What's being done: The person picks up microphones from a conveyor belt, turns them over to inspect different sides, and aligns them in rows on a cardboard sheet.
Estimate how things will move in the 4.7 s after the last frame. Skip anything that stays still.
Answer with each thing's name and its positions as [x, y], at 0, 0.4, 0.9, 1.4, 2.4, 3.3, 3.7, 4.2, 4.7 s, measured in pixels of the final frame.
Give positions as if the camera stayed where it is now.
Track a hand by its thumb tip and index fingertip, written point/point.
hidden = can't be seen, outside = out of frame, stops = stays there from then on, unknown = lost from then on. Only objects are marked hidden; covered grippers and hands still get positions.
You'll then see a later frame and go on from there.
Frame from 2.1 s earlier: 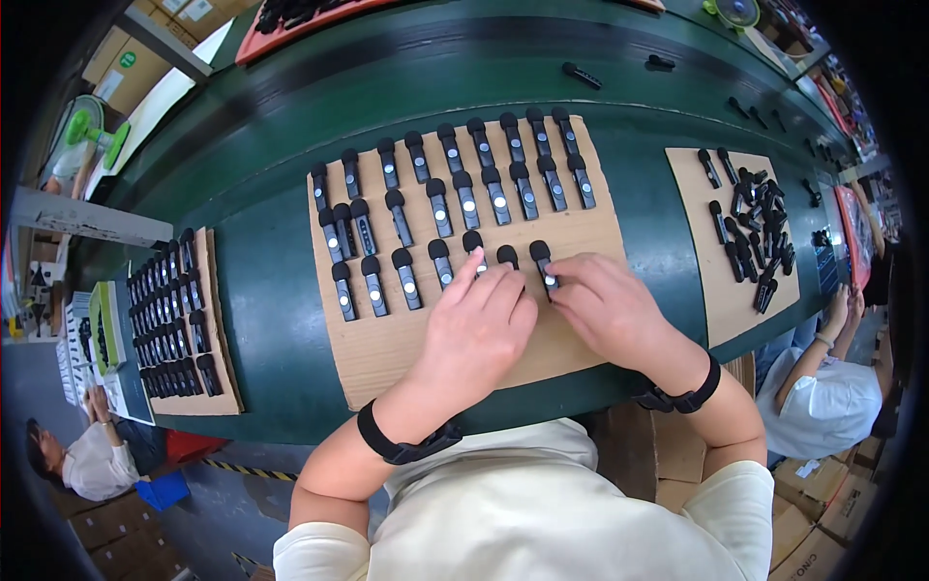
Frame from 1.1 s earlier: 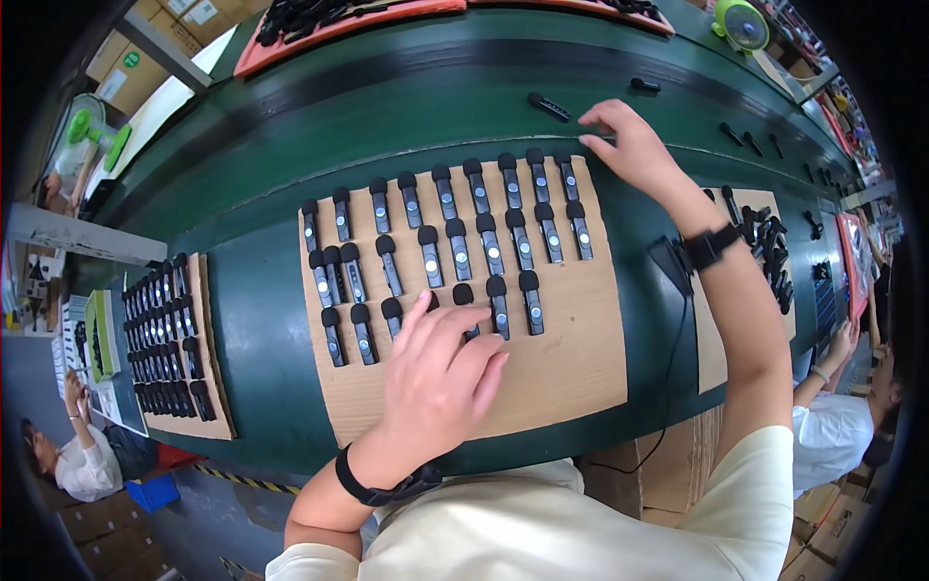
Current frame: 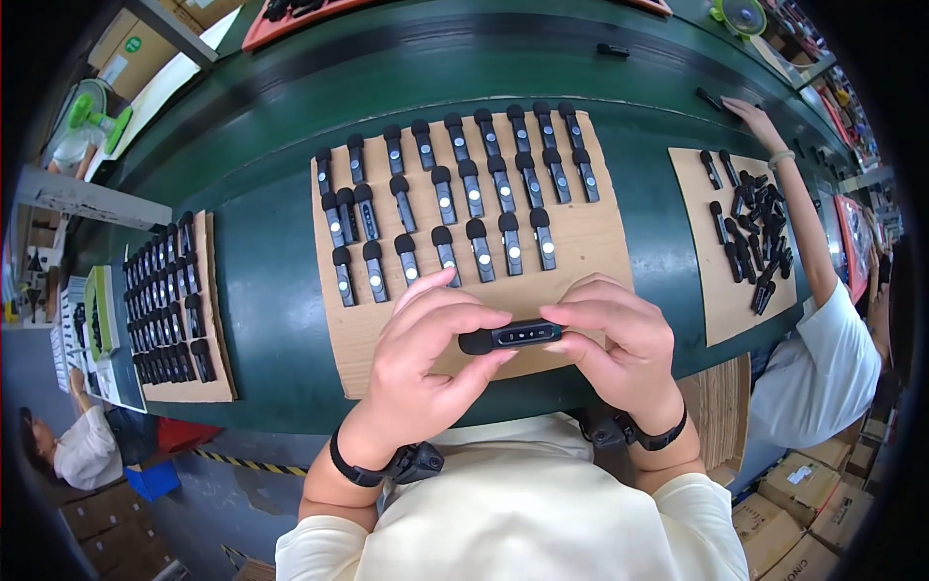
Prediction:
black clip-on microphone: [511, 336] [496, 353] [524, 337] [576, 253] [572, 231] stops
black clip-on microphone: [613, 51] [613, 51] [613, 51] [613, 51] [613, 51] [584, 165] [521, 366] [498, 387] [477, 379]
left hand: [503, 353]/[502, 319] [502, 362]/[498, 331] [513, 350]/[511, 322] [498, 343]/[500, 318] [462, 343]/[457, 324] [459, 348]/[454, 323] [494, 374]/[494, 336] [494, 374]/[493, 345] unknown
right hand: [545, 348]/[547, 310] [540, 353]/[541, 324] [537, 351]/[540, 323] [597, 288]/[597, 278] [603, 94]/[600, 82] [592, 199]/[579, 166] [536, 369]/[534, 335] [518, 371]/[520, 339] [508, 368]/[508, 340]

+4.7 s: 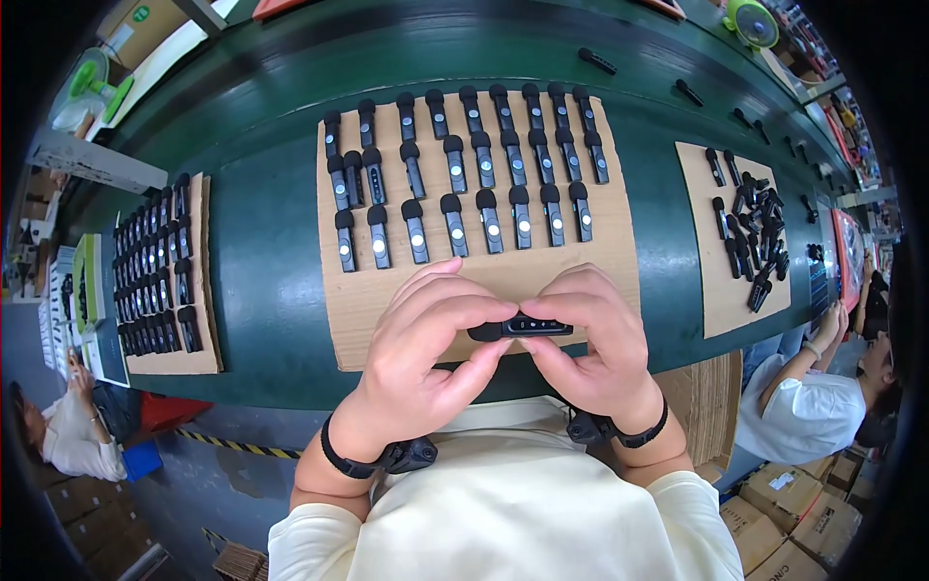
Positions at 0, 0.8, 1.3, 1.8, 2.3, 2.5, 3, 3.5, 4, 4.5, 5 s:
black clip-on microphone: [521, 327] [589, 260] [618, 220] [617, 204] [611, 214] stops
black clip-on microphone: [597, 61] [597, 61] [597, 61] [597, 61] [597, 61] [533, 43] [510, 45] [489, 214] [372, 332] [410, 353] [420, 353]
black clip-on microphone: [690, 93] [690, 93] [690, 93] [690, 93] [690, 93] [659, 63] [666, 62] [693, 216] [521, 304] [483, 338] [497, 335]
right hand: [524, 338]/[530, 305] [588, 279]/[594, 253] [624, 260]/[626, 252] [628, 239]/[631, 223] [641, 112]/[640, 93] [628, 90]/[628, 72] [598, 82]/[604, 72] [611, 249]/[619, 221] [501, 332]/[499, 302] [493, 356]/[492, 327] [501, 353]/[499, 326]

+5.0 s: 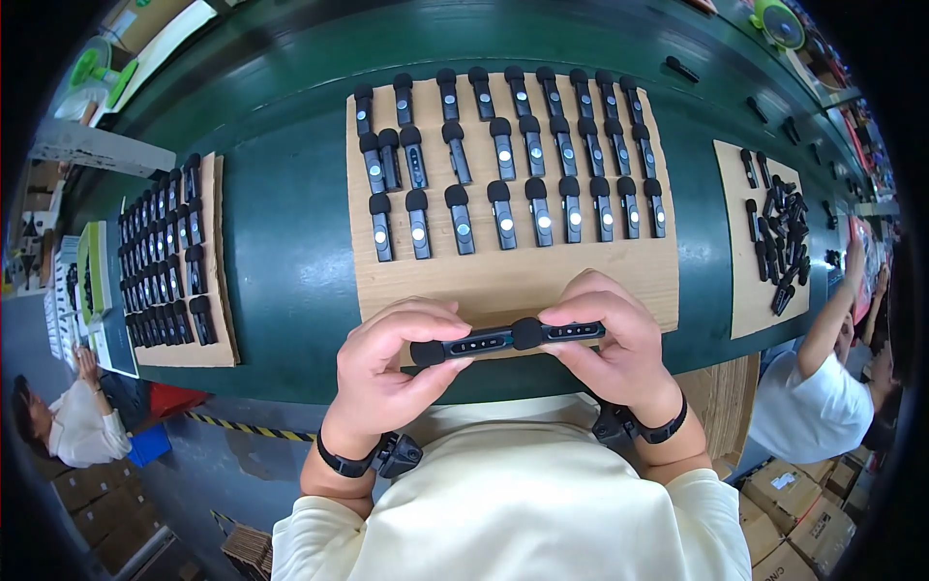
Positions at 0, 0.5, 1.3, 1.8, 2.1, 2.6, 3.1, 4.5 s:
black clip-on microphone: [463, 346] [471, 339] [435, 359] [381, 320] [389, 316] [389, 294] [398, 283] [398, 283]
black clip-on microphone: [559, 333] [566, 331] [450, 365] [415, 316] [426, 314] [426, 289] [442, 279] [442, 279]
black clip-on microphone: [681, 68] [681, 68] [681, 68] [681, 68] [681, 68] [681, 68] [681, 68] [505, 34]
black clip-on microphone: [756, 109] [756, 109] [756, 109] [756, 109] [756, 109] [756, 109] [756, 109] [518, 27]
left hand: [463, 358]/[458, 329] [470, 346]/[474, 320] [442, 356]/[445, 335] [403, 349]/[403, 342] [409, 353]/[412, 343] [407, 331]/[405, 318] [396, 308]/[387, 293] [373, 319]/[363, 307]
right hand: [544, 346]/[547, 319] [554, 340]/[564, 310] [486, 354]/[475, 332] [469, 340]/[457, 329] [470, 353]/[454, 339] [466, 334]/[450, 314] [646, 204]/[646, 169] [535, 66]/[548, 54]

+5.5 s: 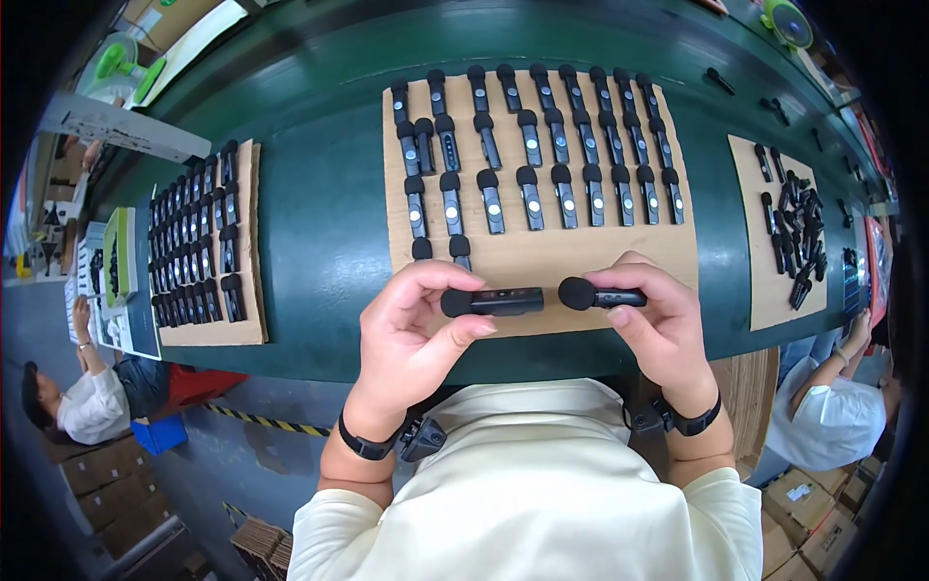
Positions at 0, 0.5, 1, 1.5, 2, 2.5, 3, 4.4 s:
black clip-on microphone: [492, 302] [499, 302] [511, 302] [511, 301] [512, 300] [532, 303] [501, 264] [512, 252]
black clip-on microphone: [602, 296] [595, 299] [599, 298] [600, 300] [606, 293] [559, 299] [546, 266] [549, 249]
black clip-on microphone: hidden hidden hidden hidden [711, 71] [711, 71] [711, 71] [677, 60]
left hand: [490, 323]/[473, 276] [496, 337]/[478, 296] [492, 333]/[482, 298] [495, 333]/[485, 299] [501, 315]/[510, 285] [512, 320]/[528, 291] [493, 309]/[505, 296] [455, 291]/[455, 278]
right hand: [601, 315]/[591, 282] [583, 323]/[584, 290] [576, 323]/[582, 291] [578, 325]/[583, 294] [600, 320]/[608, 279] [553, 317]/[553, 287] [558, 302]/[559, 283] [685, 75]/[677, 57]

